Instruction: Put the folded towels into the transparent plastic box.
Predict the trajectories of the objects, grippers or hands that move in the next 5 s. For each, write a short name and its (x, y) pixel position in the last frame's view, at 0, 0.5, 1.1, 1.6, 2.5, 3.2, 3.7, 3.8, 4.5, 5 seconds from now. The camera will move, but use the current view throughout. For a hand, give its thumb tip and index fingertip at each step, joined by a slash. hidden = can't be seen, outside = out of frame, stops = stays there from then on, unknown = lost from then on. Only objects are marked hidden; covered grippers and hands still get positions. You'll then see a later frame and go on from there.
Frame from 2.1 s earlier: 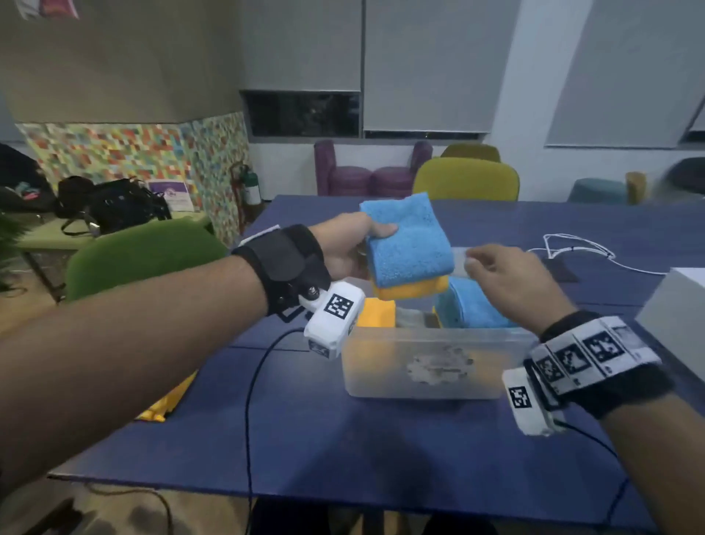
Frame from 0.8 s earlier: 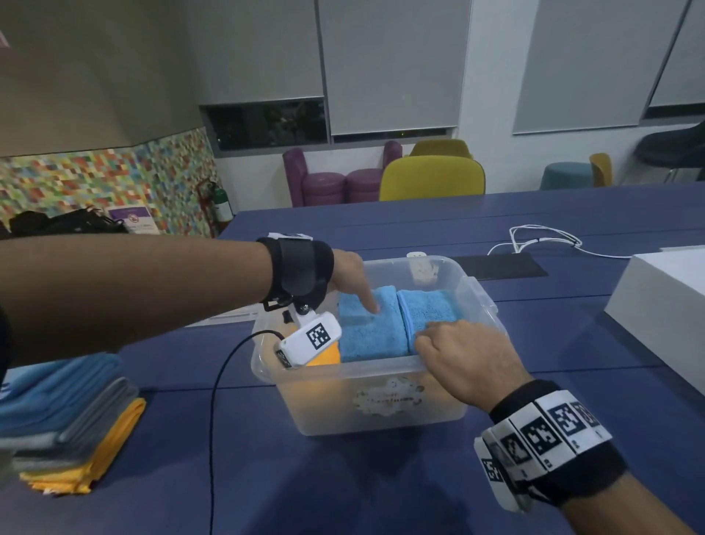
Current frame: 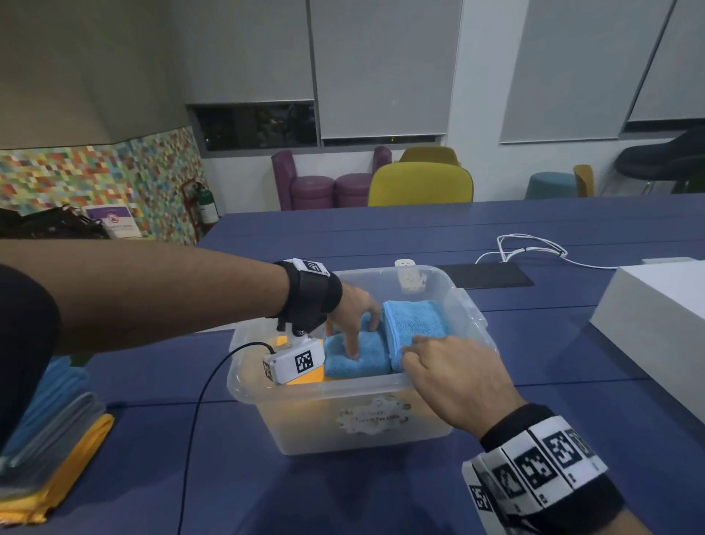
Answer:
folded blue and yellow towels: (359, 354) (356, 339) stops
folded blue towels: (46, 397) (46, 397) (46, 397) (2, 406) outside (270, 250) (304, 306) (308, 309) (314, 335) (301, 353)
left hand: (356, 359)/(369, 331) (365, 327)/(371, 302) (16, 291)/(14, 259) outside outside (229, 223)/(239, 242) (284, 289)/(283, 290) (282, 293)/(283, 296) (294, 317)/(292, 311) (304, 356)/(313, 344)
right hand: (409, 350)/(416, 372) (405, 345)/(417, 374) (128, 389)/(137, 344) (3, 424)/(5, 365) outside (248, 242)/(259, 241) (337, 306)/(332, 318) (348, 334)/(339, 332) (366, 352)/(348, 338) (366, 352)/(351, 344)

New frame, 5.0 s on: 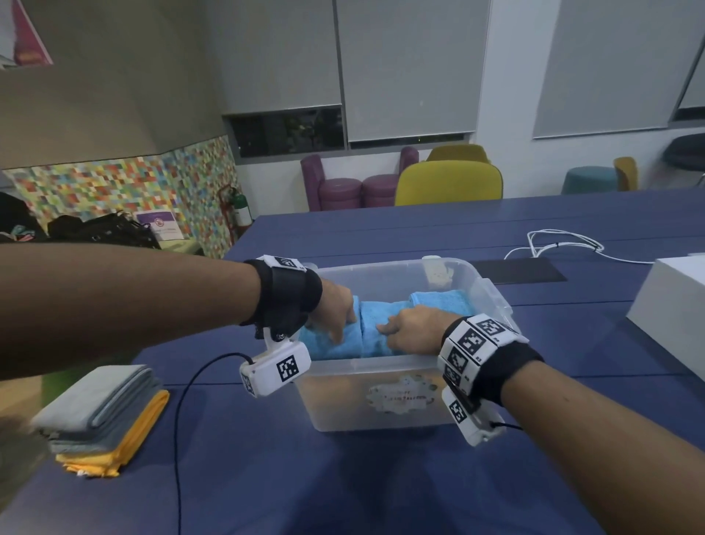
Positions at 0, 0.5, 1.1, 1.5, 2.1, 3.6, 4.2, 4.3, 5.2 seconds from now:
folded light gray towels: (96, 399) (96, 399) (96, 399) (96, 399) (96, 399) (95, 366) (288, 230) (338, 227) (433, 269)
folded gray towels: (108, 432) (108, 432) (108, 432) (108, 432) (108, 432) (74, 418) (278, 271) (331, 267) (436, 304)
folded yellow towels: (119, 448) (119, 448) (119, 448) (119, 448) (119, 448) (90, 444) (278, 309) (333, 303) (451, 332)
left hand: (337, 339)/(344, 329) (333, 345)/(348, 329) (339, 333)/(346, 338) (343, 311)/(353, 303) (118, 345)/(105, 305) (98, 379)/(115, 386) (285, 235)/(306, 250) (335, 232)/(352, 249) (445, 280)/(446, 294)
right hand: (394, 336)/(379, 331) (391, 341)/(378, 335) (441, 334)/(444, 330) (434, 328)/(422, 305) (180, 371)/(180, 334) (80, 427)/(99, 370) (303, 285)/(288, 222) (352, 281)/(337, 219) (460, 317)/(435, 268)

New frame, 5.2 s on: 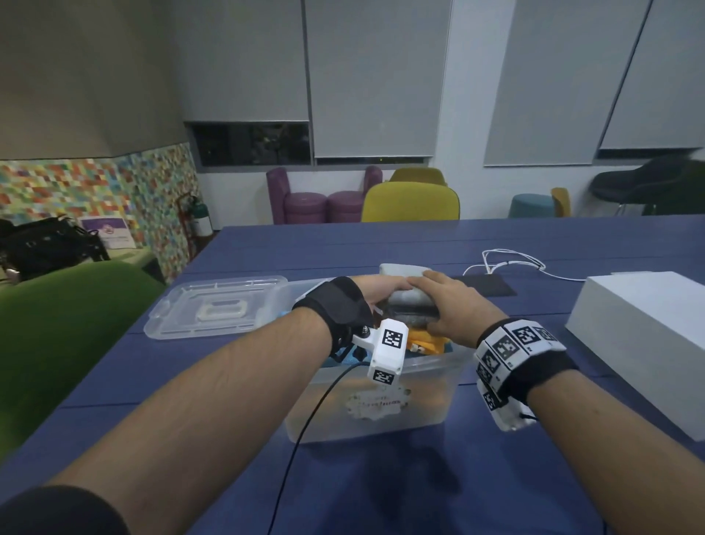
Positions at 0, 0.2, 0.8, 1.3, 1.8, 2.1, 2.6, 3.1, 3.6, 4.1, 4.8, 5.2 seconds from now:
folded light gray towels: (405, 282) (409, 281) (347, 291) (360, 306) (367, 307) (371, 309) (362, 297) (351, 278) (310, 263) (309, 320) (315, 330) (317, 330)
folded gray towels: (410, 314) (411, 306) (355, 323) (367, 336) (371, 343) (361, 341) (361, 341) (357, 331) (355, 332) (351, 323) (361, 329) (362, 328)
folded yellow towels: (424, 340) (425, 334) (390, 318) (401, 315) (410, 318) (410, 320) (408, 319) (400, 325) (400, 325) (400, 325) (403, 309) (406, 311)
left hand: (416, 293)/(417, 306) (416, 278)/(412, 299) (339, 291)/(338, 292) (343, 307)/(341, 313) (356, 308)/(349, 309) (357, 337)/(353, 297) (351, 308)/(349, 308) (327, 281)/(339, 282) (284, 268)/(294, 267) (309, 339)/(302, 311) (309, 337)/(332, 322) (309, 337)/(333, 319)
right hand: (429, 327)/(407, 282) (422, 310)/(406, 278) (375, 330)/(384, 266) (407, 323)/(399, 305) (401, 346)/(397, 303) (397, 345)/(401, 317) (398, 342)/(402, 317) (373, 308)/(385, 294) (345, 305)/(348, 281) (366, 334)/(349, 325) (385, 344)/(375, 319) (384, 343)/(374, 317)

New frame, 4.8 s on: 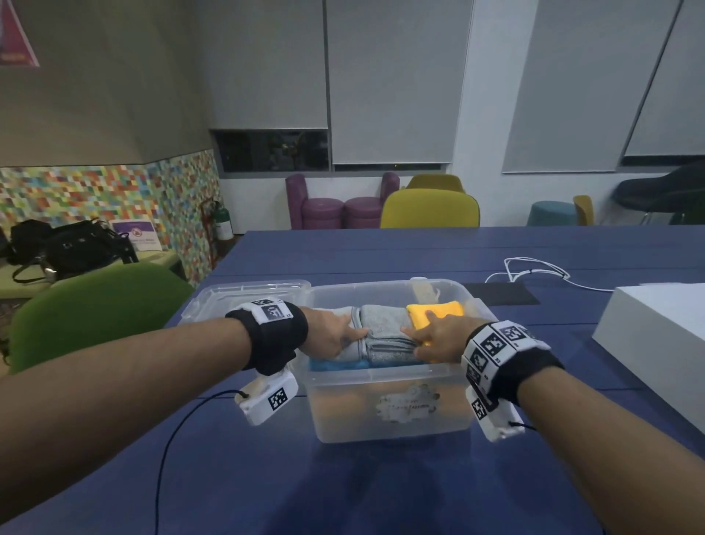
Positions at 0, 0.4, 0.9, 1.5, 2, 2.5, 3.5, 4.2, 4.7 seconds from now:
transparent plastic lid: (245, 300) (245, 300) (245, 300) (232, 306) (241, 304) (232, 290) (315, 227) (393, 318) (389, 322)
left hand: (340, 339)/(361, 326) (340, 340)/(362, 323) (267, 278)/(269, 272) (259, 336)/(259, 319) (254, 343)/(259, 334) (248, 305)/(261, 299) (330, 153)/(349, 113) (306, 304)/(295, 295) (302, 313)/(299, 318)
right hand: (413, 348)/(402, 325) (412, 348)/(402, 323) (362, 313)/(360, 282) (345, 332)/(345, 309) (343, 336)/(340, 314) (343, 336)/(341, 312) (409, 221)/(435, 198) (473, 287)/(483, 302) (473, 303)/(482, 319)

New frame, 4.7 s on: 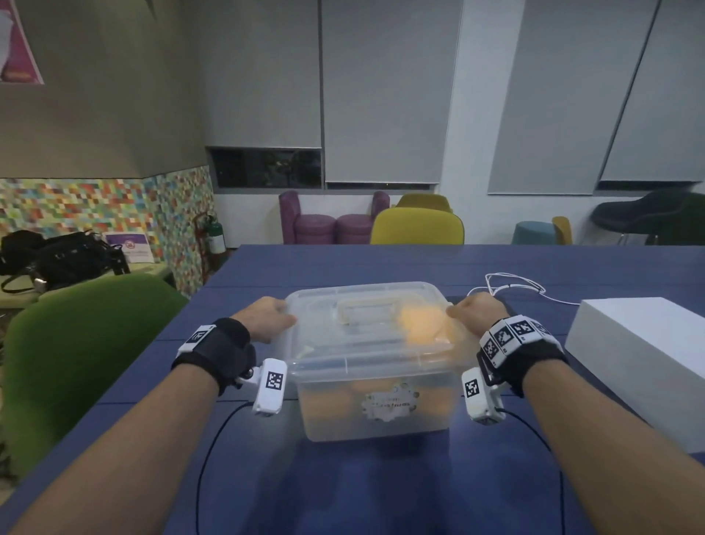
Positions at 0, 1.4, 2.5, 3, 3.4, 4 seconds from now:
left hand: (295, 319)/(292, 324) (295, 316)/(282, 339) (293, 319)/(280, 326) stops

